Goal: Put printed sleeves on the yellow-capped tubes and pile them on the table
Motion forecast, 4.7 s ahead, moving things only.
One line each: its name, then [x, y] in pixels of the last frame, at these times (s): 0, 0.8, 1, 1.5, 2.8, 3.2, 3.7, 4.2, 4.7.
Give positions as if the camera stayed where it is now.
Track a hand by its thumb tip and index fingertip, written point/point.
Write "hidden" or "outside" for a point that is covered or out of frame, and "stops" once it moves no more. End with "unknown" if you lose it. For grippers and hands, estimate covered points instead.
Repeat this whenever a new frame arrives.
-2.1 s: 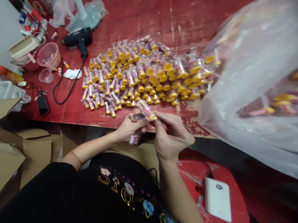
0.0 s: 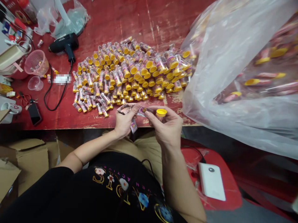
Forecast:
bunch of printed sleeves: [130, 116] [135, 121] [135, 121] [135, 120] [137, 115] [136, 111] [129, 112] [130, 112] [135, 116]
yellow-capped clear tube: hidden [172, 118] [166, 120] [149, 116] hidden hidden hidden hidden hidden
yellow-capped clear tube: hidden hidden hidden hidden hidden [162, 114] [165, 109] [184, 103] [178, 111]
left hand: [143, 103]/[136, 109] [145, 102]/[138, 113] [145, 102]/[139, 113] [156, 113]/[150, 103] [148, 99]/[141, 108] [147, 97]/[139, 103] [140, 99]/[137, 103] [142, 96]/[134, 107] [149, 101]/[141, 110]

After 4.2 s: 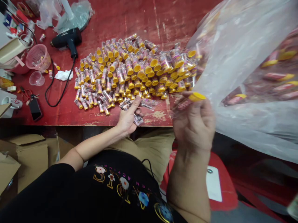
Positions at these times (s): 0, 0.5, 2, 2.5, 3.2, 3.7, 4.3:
bunch of printed sleeves: [132, 110] [137, 114] [134, 113] [137, 118] [136, 114] stops
yellow-capped clear tube: [189, 102] [182, 110] [177, 117] [175, 116] [158, 117] [171, 121] [151, 137]
left hand: [145, 94]/[136, 105] [152, 99]/[144, 108] [143, 99]/[140, 102] [151, 106]/[145, 111] [157, 106]/[145, 111] [153, 101]/[144, 106] [152, 104]/[146, 107]
right hand: [190, 102]/[182, 98] [180, 112]/[195, 105] [179, 114]/[182, 103] [177, 116]/[186, 114] [161, 129]/[167, 120] [175, 129]/[177, 122] [158, 128]/[157, 117]

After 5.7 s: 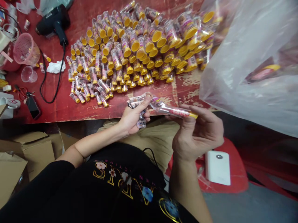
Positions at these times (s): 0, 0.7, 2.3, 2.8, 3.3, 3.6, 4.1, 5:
bunch of printed sleeves: [138, 108] [138, 111] [140, 101] [139, 102] [137, 101] [135, 103] [135, 107] [136, 108]
yellow-capped clear tube: [176, 112] [163, 113] hidden hidden hidden hidden hidden hidden
yellow-capped clear tube: hidden hidden outside [176, 103] [170, 103] [172, 102] [190, 105] [173, 115]
left hand: [158, 94]/[149, 102] [166, 102]/[150, 111] [157, 87]/[149, 90] [160, 95]/[149, 94] [161, 90]/[149, 93] [156, 86]/[143, 94] [151, 84]/[142, 96] [150, 93]/[146, 99]
right hand: [187, 116]/[193, 107] [167, 127]/[179, 118] outside/[286, 43] [163, 95]/[161, 95] [151, 100]/[153, 98] [156, 92]/[157, 91] [194, 106]/[202, 94] [167, 107]/[166, 102]

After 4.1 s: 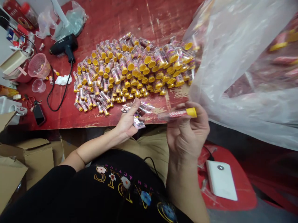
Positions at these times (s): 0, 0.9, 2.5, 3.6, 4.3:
bunch of printed sleeves: [133, 115] [134, 117] [127, 113] [137, 107] [132, 110]
yellow-capped clear tube: [178, 114] [167, 124] [139, 107] hidden hidden
yellow-capped clear tube: hidden hidden hidden outside [171, 111]
left hand: [146, 97]/[139, 106] [146, 104]/[142, 109] [141, 103]/[136, 96] [151, 94]/[144, 99] [149, 95]/[138, 101]
right hand: [180, 115]/[187, 106] [160, 116]/[160, 111] [144, 111]/[144, 106] [263, 61]/[264, 65] [149, 105]/[152, 104]

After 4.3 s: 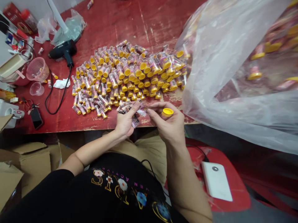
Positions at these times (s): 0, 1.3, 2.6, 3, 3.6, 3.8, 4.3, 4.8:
bunch of printed sleeves: [129, 113] [135, 120] [118, 113] [136, 107] [131, 114] [133, 117] [136, 115] [139, 120]
yellow-capped clear tube: [166, 115] [148, 116] hidden hidden hidden hidden hidden hidden
yellow-capped clear tube: hidden hidden hidden [179, 111] [168, 119] [162, 119] [159, 118] [155, 113]
left hand: [144, 100]/[135, 105] [156, 116]/[145, 113] [128, 101]/[126, 105] [152, 94]/[142, 97] [139, 94]/[135, 106] [143, 97]/[138, 109] [155, 107]/[148, 109] [157, 110]/[151, 115]
right hand: [145, 109]/[148, 108] [153, 123]/[154, 120] unknown

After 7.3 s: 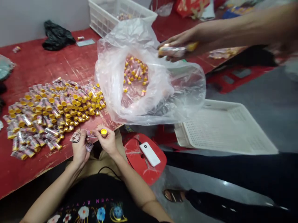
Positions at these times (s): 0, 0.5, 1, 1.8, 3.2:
yellow-capped clear tube: [103, 133] [102, 135] [101, 136] [98, 138] [90, 135]
left hand: [87, 128]/[84, 134] [85, 131]/[85, 136] [76, 125]/[79, 133] [86, 132]/[87, 134] [84, 131]/[87, 129]

